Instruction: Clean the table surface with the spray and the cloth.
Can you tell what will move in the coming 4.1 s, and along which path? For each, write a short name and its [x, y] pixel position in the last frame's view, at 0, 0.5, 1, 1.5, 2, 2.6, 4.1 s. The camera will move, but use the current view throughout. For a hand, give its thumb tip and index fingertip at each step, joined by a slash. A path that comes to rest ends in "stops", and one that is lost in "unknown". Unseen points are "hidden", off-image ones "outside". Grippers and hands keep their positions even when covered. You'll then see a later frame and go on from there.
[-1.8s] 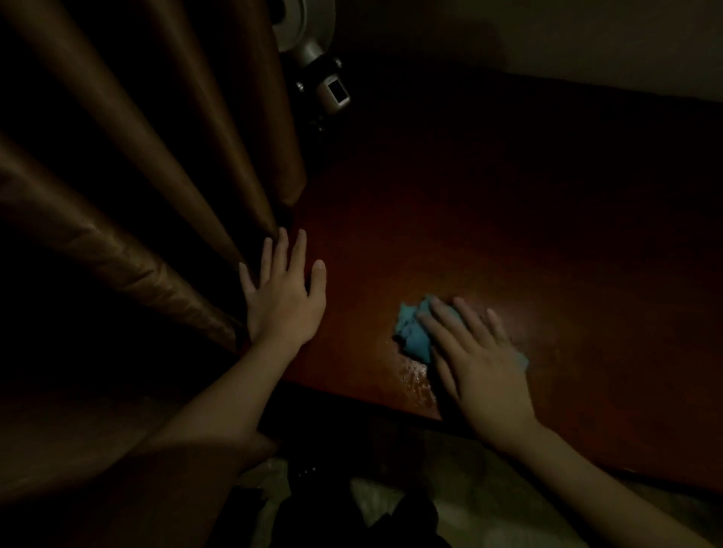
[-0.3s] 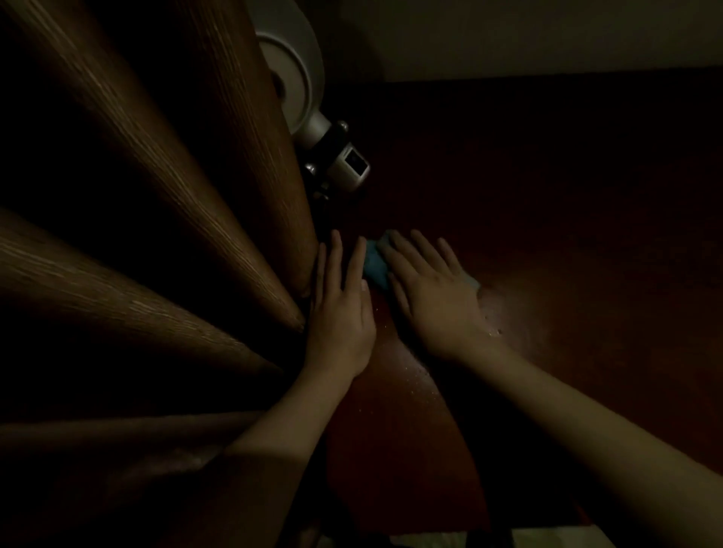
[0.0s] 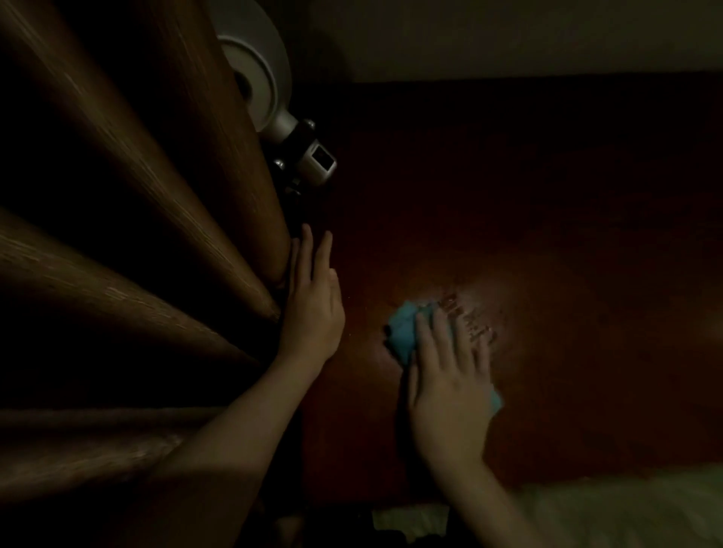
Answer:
blue cleaning cloth: [420, 337] [465, 375] [470, 265] [562, 183] [501, 296] [606, 392] [602, 250]
left hand: [331, 266]/[326, 230] [345, 272]/[342, 238] [348, 283]/[347, 248] [392, 238]/[385, 212] [377, 246]/[375, 220] [391, 333]/[390, 299] [502, 207]/[467, 185]
right hand: [420, 355]/[430, 321] [461, 387]/[471, 356] [466, 270]/[476, 249] [568, 193]/[573, 178] [505, 314]/[504, 283] [611, 412]/[610, 376] [612, 264]/[602, 240]

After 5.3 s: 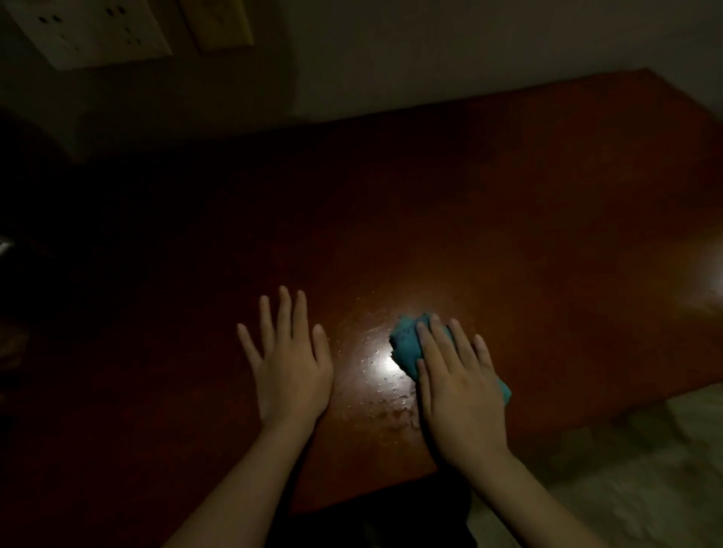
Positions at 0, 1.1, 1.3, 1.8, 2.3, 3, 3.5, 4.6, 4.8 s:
blue cleaning cloth: [423, 348] [461, 235] [457, 281] [465, 366] [582, 312] [536, 178] [556, 221] [712, 282] [655, 253]
left hand: [319, 323]/[295, 288] [350, 212]/[327, 193] [371, 240]/[348, 218] [383, 291]/[360, 264] [449, 272]/[420, 245] [478, 174]/[452, 158] [485, 177]/[460, 156] [617, 271]/[571, 240] [620, 232]/[581, 206]
right hand: [422, 359]/[427, 329] [466, 245]/[467, 225] [466, 294]/[462, 266] [473, 381]/[468, 344] [589, 322]/[584, 299] [548, 179]/[538, 171] [564, 225]/[552, 211] outside/[705, 272] [670, 261]/[648, 244]

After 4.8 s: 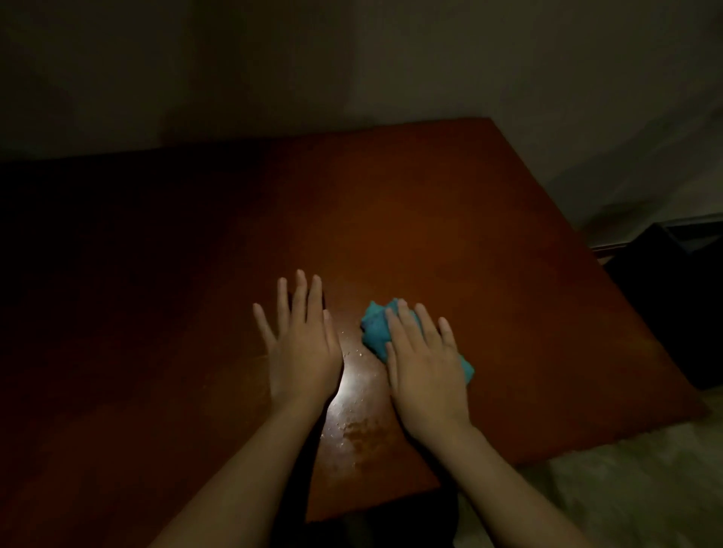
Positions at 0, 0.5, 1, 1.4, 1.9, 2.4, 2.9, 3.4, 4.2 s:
blue cleaning cloth: [390, 331] [451, 239] [422, 313] [435, 355] [549, 357] [495, 240] [493, 266] [520, 366] [559, 367]
left hand: [327, 310]/[309, 273] [365, 213]/[346, 185] [385, 215]/[369, 188] [393, 295]/[373, 260] [394, 335]/[371, 294] [471, 227]/[447, 200] [482, 210]/[458, 188] [509, 350]/[482, 315] [546, 417]/[509, 356]
right hand: [391, 344]/[395, 318] [470, 221]/[472, 203] [453, 299]/[452, 269] [468, 364]/[471, 330] [596, 371]/[584, 343] [536, 227]/[524, 207] [553, 247]/[535, 231] [594, 384]/[568, 353] [670, 416]/[654, 359]

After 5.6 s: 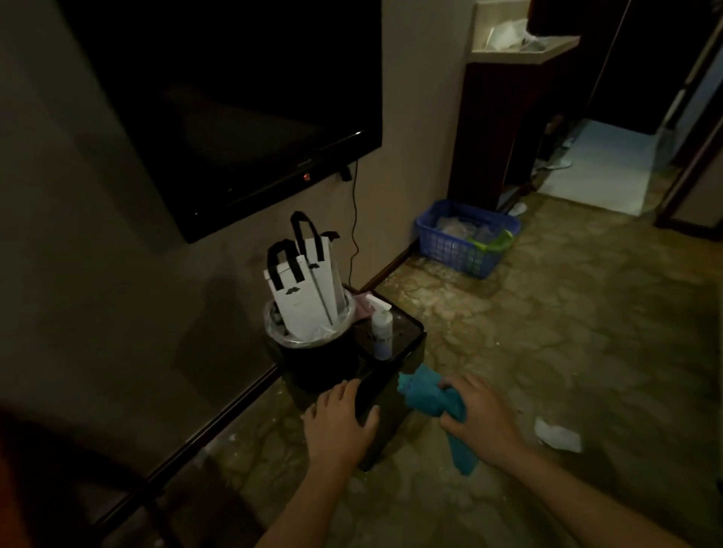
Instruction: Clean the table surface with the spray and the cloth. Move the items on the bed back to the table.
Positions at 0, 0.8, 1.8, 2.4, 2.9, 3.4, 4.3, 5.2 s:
blue cleaning cloth: [435, 401] [413, 313] [398, 326] [398, 326] hidden hidden hidden hidden
left hand: [375, 402]/[356, 373] [378, 308]/[360, 305] [397, 301]/[375, 306] [406, 333]/[381, 345] outside outside unknown
right hand: [437, 412]/[435, 384] [418, 293]/[413, 281] [407, 277]/[397, 274] [394, 297]/[375, 296] [481, 513]/[442, 523] outside unknown

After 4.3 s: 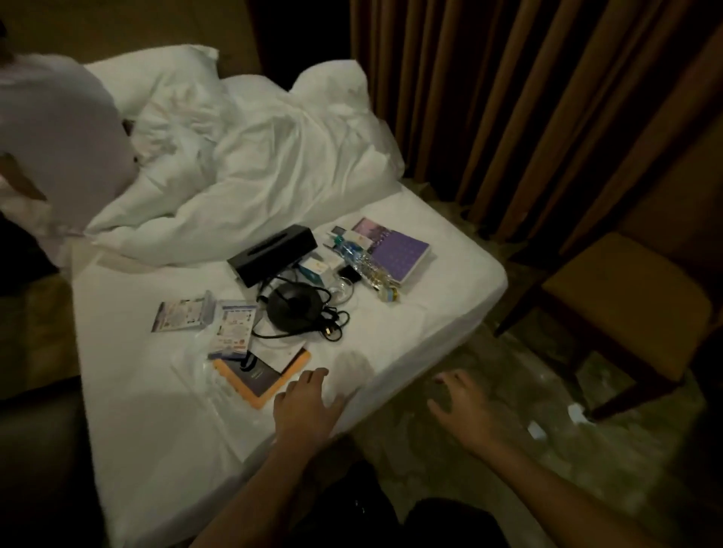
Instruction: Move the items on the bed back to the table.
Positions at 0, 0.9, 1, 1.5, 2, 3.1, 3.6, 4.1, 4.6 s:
acrylic sign stand with blue-edged card: [233, 330] [233, 330] [233, 330] [237, 324] [221, 326] [187, 321] [239, 353] stops
acrylic sign stand with blue-edged card: [183, 313] [183, 313] [183, 313] [183, 313] [183, 313] [215, 321] hidden hidden hidden
left hand: [343, 388]/[329, 363] [288, 345]/[267, 348] [277, 345]/[256, 348] [241, 332]/[204, 328] [200, 327]/[208, 335] [190, 327]/[182, 333] [238, 356]/[234, 359] [244, 353]/[241, 351] [243, 354]/[236, 355]
right hand: [426, 401]/[434, 386] [326, 323]/[323, 316] [315, 328]/[313, 320] [291, 354]/[295, 335] [289, 340]/[288, 336] [276, 340]/[277, 334] [293, 311]/[323, 300] [290, 311]/[315, 310] [308, 308]/[311, 301]

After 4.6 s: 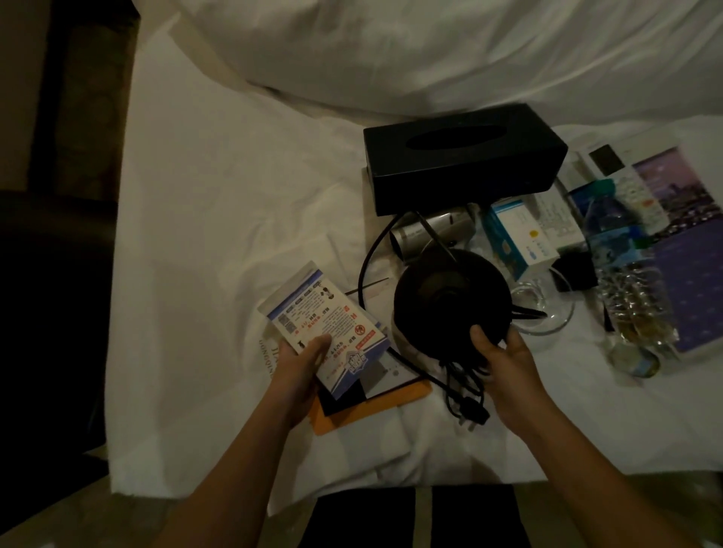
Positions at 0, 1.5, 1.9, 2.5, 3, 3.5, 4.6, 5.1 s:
acrylic sign stand with blue-edged card: [324, 329] [303, 367] [303, 361] [466, 461] hidden hidden hidden hidden
black round kettle base with cord: [452, 305] [424, 365] [467, 373] outside hidden hidden hidden hidden
left hand: [326, 336]/[315, 321] [300, 372]/[287, 348] [300, 361]/[289, 338] [432, 436]/[418, 392] outside unknown
right hand: [471, 326]/[479, 308] [451, 372]/[461, 351] [507, 380]/[506, 365] outside unknown

